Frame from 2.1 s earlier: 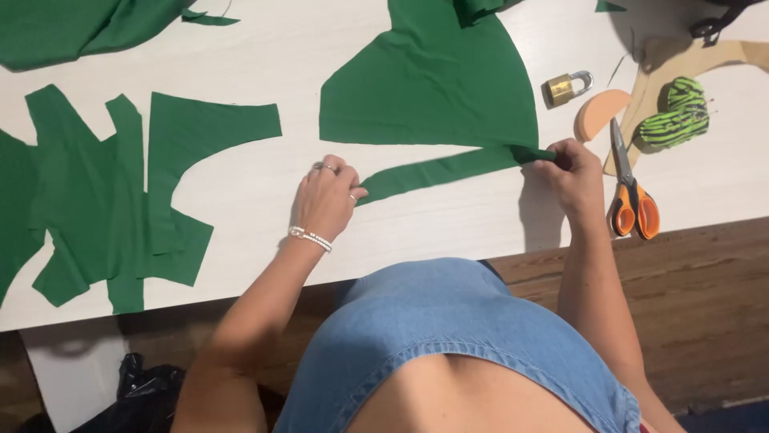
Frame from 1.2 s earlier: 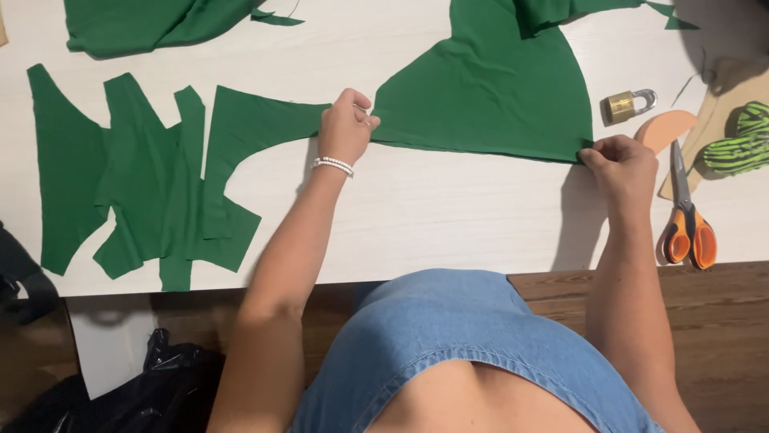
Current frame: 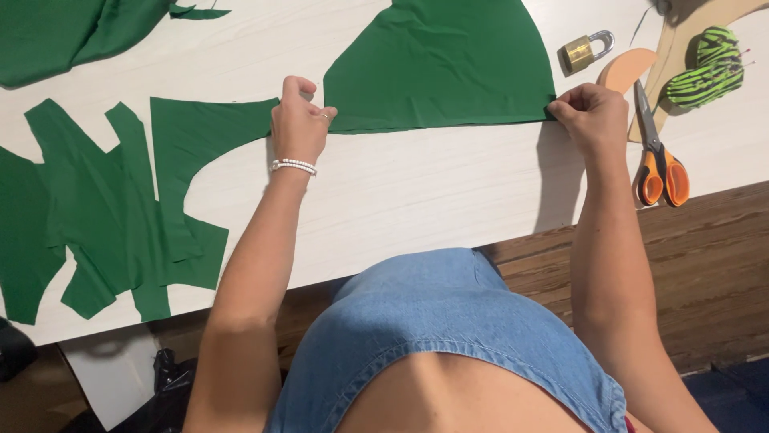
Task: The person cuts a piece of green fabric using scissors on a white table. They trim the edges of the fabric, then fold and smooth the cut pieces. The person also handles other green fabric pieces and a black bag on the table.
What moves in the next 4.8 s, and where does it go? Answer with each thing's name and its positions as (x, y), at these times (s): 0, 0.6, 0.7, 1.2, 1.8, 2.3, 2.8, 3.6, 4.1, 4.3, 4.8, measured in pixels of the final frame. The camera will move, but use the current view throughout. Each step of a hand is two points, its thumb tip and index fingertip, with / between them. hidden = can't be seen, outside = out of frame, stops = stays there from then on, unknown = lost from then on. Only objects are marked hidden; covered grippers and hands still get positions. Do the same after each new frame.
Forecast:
long green fabric strip: (442, 114) (438, 116) (437, 117) (438, 118) (439, 116) (435, 116) (442, 92) (436, 58) (405, 63) stops
orange-handled scissors: (655, 149) (655, 149) (655, 149) (655, 149) (655, 149) (655, 149) (655, 149) (655, 149) (684, 166) (660, 188) (532, 146)
left hand: (329, 112)/(312, 96) (326, 117)/(314, 95) (324, 119)/(314, 96) (328, 119)/(314, 91) (328, 118)/(312, 90) (319, 112)/(312, 92) (323, 75)/(320, 78) (320, 49)/(314, 54) (373, 140)/(383, 124) (368, 153)/(373, 134) (426, 174)/(422, 153)
right hand: (552, 104)/(557, 108) (553, 104)/(561, 108) (552, 105)/(562, 108) (552, 106)/(559, 111) (550, 106)/(559, 110) (554, 105)/(560, 106) (561, 91)/(570, 100) (650, 190)/(691, 169) (686, 196)/(678, 182) (669, 222)/(661, 182) (560, 158)/(530, 145)

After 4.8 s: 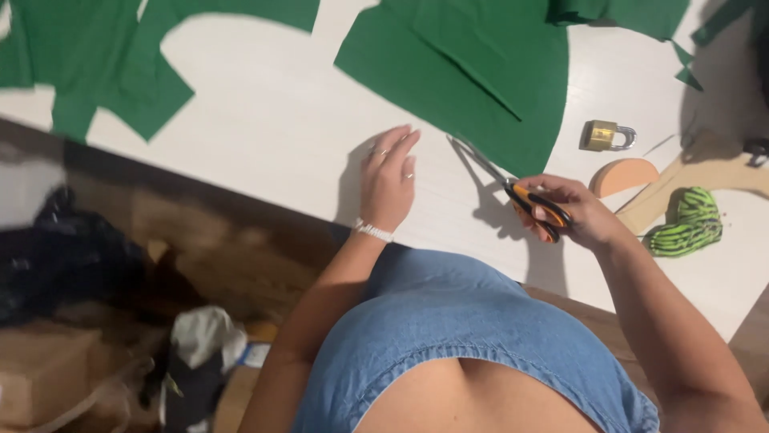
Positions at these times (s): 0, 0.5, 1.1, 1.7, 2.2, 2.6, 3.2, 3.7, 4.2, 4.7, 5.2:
orange-handled scissors: (514, 189) (510, 173) (507, 171) (510, 173) (509, 171) stops
left hand: (411, 156)/(419, 133) (431, 153)/(436, 127) (432, 159)/(440, 133) (429, 161)/(442, 136) (433, 153)/(435, 143) (434, 157)/(443, 137) (433, 160)/(443, 140) (434, 159)/(439, 133) (432, 157)/(439, 132) (443, 138)/(444, 140) (448, 140)/(447, 143)
right hand: (531, 211)/(513, 187) (529, 194)/(511, 167) (536, 197)/(515, 167) (536, 197)/(514, 167) (532, 194)/(513, 168) (532, 193)/(512, 166) (529, 191)/(511, 164) (533, 190)/(511, 163) (534, 189)/(510, 161) (524, 196)/(506, 165) (530, 194)/(513, 164)

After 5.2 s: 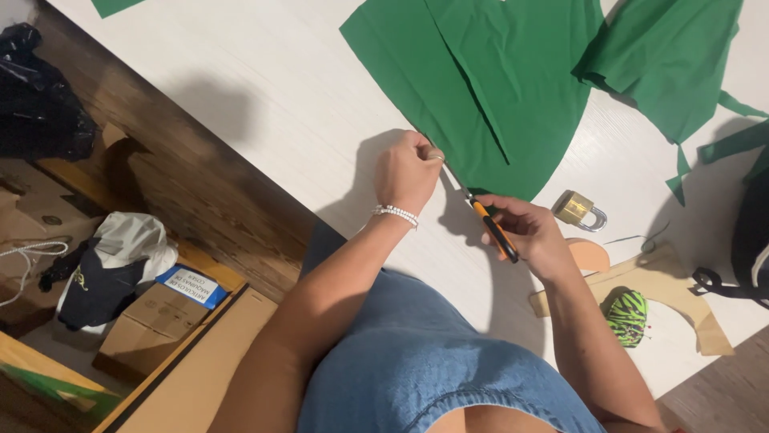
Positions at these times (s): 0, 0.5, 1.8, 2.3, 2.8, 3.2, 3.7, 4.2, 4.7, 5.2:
orange-handled scissors: (476, 204) (467, 185) (462, 174) (462, 171) (461, 172) (452, 162) (452, 163) (441, 152) (434, 146) (427, 144)
left hand: (430, 153)/(429, 156) (429, 153)/(431, 155) (430, 156)/(432, 159) (431, 158)/(432, 160) (431, 160)/(434, 162) (431, 161)/(432, 164) (428, 164)/(430, 165) (429, 166)/(429, 166) (426, 167)/(428, 170) (425, 171)/(425, 173)
right hand: (486, 240)/(483, 204) (479, 215)/(472, 186) (474, 207)/(468, 174) (476, 206)/(466, 171) (477, 204)/(467, 168) (465, 193)/(457, 161) (465, 195)/(458, 160) (454, 183)/(445, 148) (444, 180)/(438, 145) (437, 178)/(431, 143)

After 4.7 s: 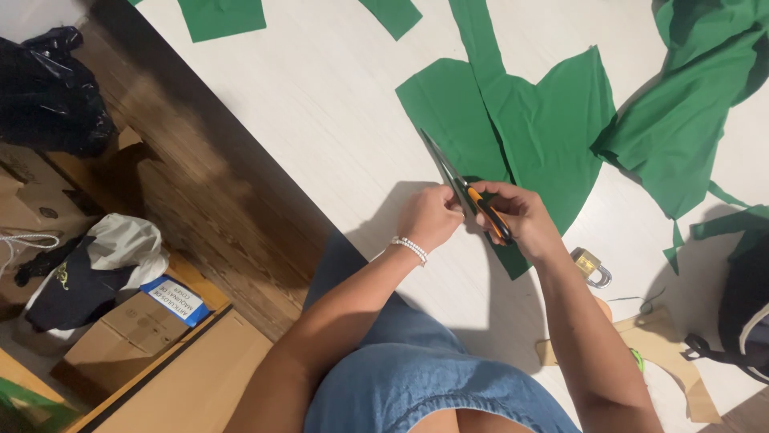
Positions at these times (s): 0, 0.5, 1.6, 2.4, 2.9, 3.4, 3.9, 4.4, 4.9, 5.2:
orange-handled scissors: (470, 190) (464, 188) (454, 171) (448, 160) (449, 159) (442, 148) (559, 311) outside (564, 338) (569, 338)
thin green fabric trimming: (440, 170) (438, 172) (438, 169) (441, 172) (444, 171) (448, 175) (457, 239) hidden hidden hidden
left hand: (458, 209)/(457, 211) (456, 212)/(454, 214) (462, 202)/(457, 212) (458, 208)/(458, 216) (459, 209)/(460, 214) (458, 214)/(458, 215) (446, 285)/(450, 285) (583, 292)/(601, 275) (418, 116)/(427, 109) outside
right hand: (476, 221)/(473, 190) (470, 219)/(467, 188) (458, 201)/(456, 171) (454, 188)/(450, 159) (461, 186)/(452, 158) (455, 173)/(443, 146) (754, 249)/(753, 245) outside (543, 357)/(546, 351) (530, 235)/(542, 229)

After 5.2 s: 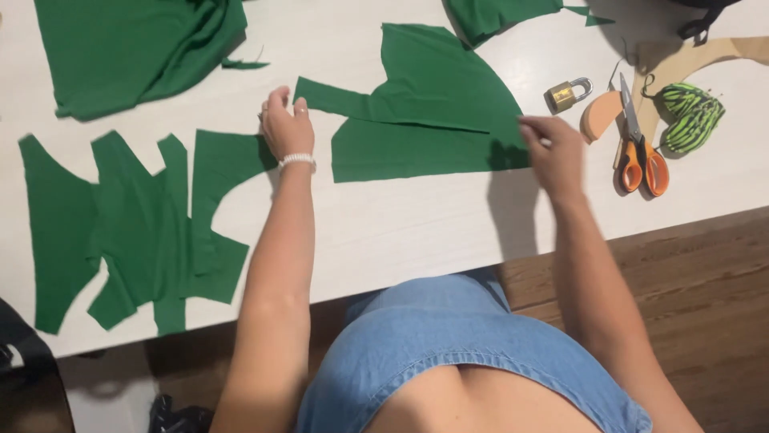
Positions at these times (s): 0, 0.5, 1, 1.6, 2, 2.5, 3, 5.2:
long green fabric strip: (402, 111) (399, 110) (423, 160) (427, 162) (429, 164) (431, 162) (429, 162) (448, 158)
left hand: (303, 106)/(292, 97) (315, 104)/(304, 100) (332, 161)/(318, 148) (337, 165)/(323, 150) (337, 165)/(325, 151) (333, 164)/(332, 164) (338, 164)/(333, 163) (334, 172)/(349, 161)
right hand: (522, 131)/(521, 119) (487, 119)/(496, 115) (518, 156)/(529, 127) (519, 157)/(525, 131) (520, 162)/(529, 131) (521, 160)/(536, 132) (480, 178)/(489, 148) (715, 188)/(705, 160)

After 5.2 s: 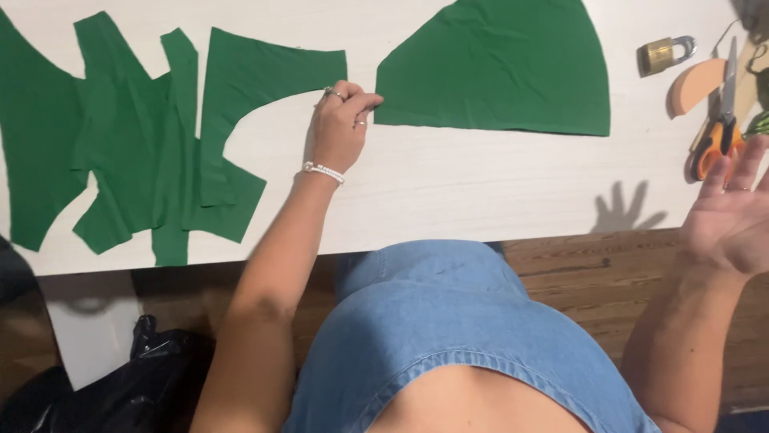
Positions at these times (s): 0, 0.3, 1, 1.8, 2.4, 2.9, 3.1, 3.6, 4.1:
left hand: (359, 112)/(379, 102) (368, 96)/(381, 88) (377, 110)/(379, 95) (370, 107)/(379, 94) (369, 105)/(381, 87) (491, 167)/(491, 116) (490, 171)/(490, 122) stops
right hand: outside outside (561, 157)/(583, 128) (560, 155)/(584, 130) (569, 162)/(609, 126) (508, 159)/(533, 121) (506, 163)/(530, 125) (524, 153)/(553, 121) (541, 159)/(573, 126)

